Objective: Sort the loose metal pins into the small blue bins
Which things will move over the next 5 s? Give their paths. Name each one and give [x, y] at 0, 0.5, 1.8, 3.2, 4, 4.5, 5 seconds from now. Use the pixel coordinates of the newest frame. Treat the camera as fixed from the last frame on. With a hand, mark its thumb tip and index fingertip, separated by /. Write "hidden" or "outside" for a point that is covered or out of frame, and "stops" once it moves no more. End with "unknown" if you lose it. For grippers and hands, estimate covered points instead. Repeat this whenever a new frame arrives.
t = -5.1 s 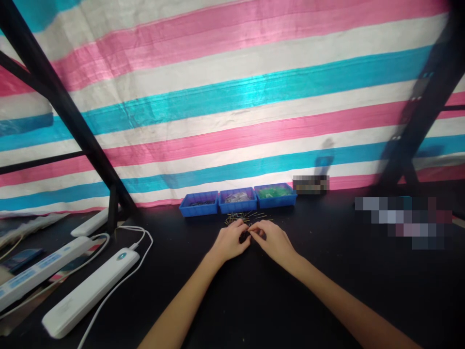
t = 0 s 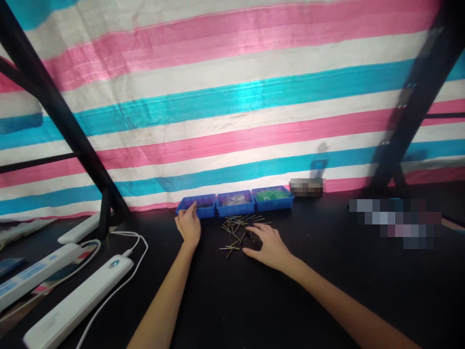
thin metal pin: hidden hidden hidden [248, 225] [248, 222] [249, 228] [226, 208]
left hand: [195, 208]/[195, 202] [240, 226]/[237, 227] [240, 231]/[233, 239] [249, 227]/[250, 229] [246, 223]/[247, 223] [255, 234]/[255, 235] [228, 212]/[227, 209]
right hand: [247, 250]/[247, 229] [250, 242]/[247, 237] [249, 245]/[246, 241] [251, 236]/[247, 228] [254, 225]/[251, 226] stops

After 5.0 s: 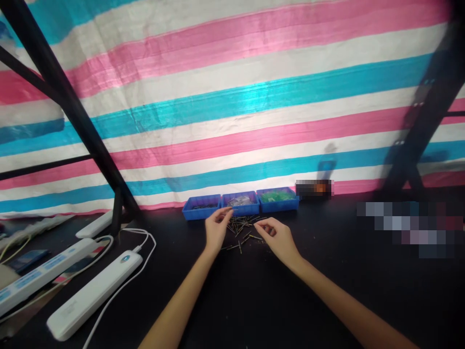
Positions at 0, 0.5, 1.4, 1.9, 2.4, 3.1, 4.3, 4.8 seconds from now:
thin metal pin: [231, 208] [213, 207] hidden hidden hidden hidden hidden hidden
left hand: [232, 213]/[232, 209] [213, 209]/[214, 207] [222, 209]/[222, 203] [256, 235]/[255, 231] [253, 236]/[253, 235] stops
right hand: [259, 226]/[256, 227] [257, 229]/[255, 230] [252, 243]/[252, 230] [258, 244]/[256, 228] stops

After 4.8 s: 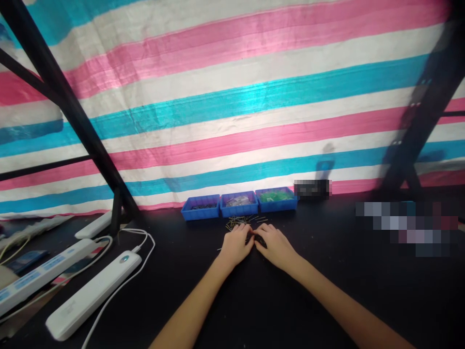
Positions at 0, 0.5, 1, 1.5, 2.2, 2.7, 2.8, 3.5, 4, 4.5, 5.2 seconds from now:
right hand: [258, 242]/[252, 235] [258, 241]/[252, 235] [260, 237]/[256, 236] [261, 235]/[254, 233] [261, 235]/[254, 234] [260, 238]/[254, 236] [260, 238]/[254, 237] [260, 241]/[256, 239] [260, 239]/[258, 240] [260, 235]/[256, 235] [258, 232]/[256, 228]

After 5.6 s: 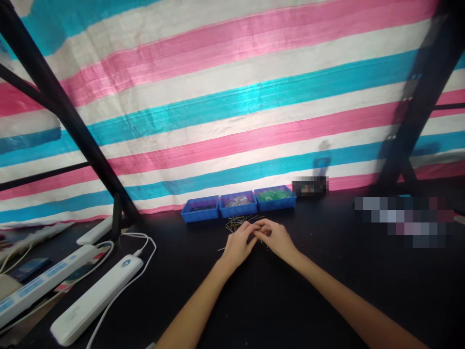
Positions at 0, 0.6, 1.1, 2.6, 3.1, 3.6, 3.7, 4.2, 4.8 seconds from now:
left hand: [257, 237]/[261, 229] [255, 238]/[259, 233] [255, 238]/[257, 235] [259, 237]/[256, 237] [258, 235]/[257, 239] [258, 234]/[257, 238] [257, 234]/[257, 239] [258, 237]/[258, 239] [260, 236]/[256, 235]

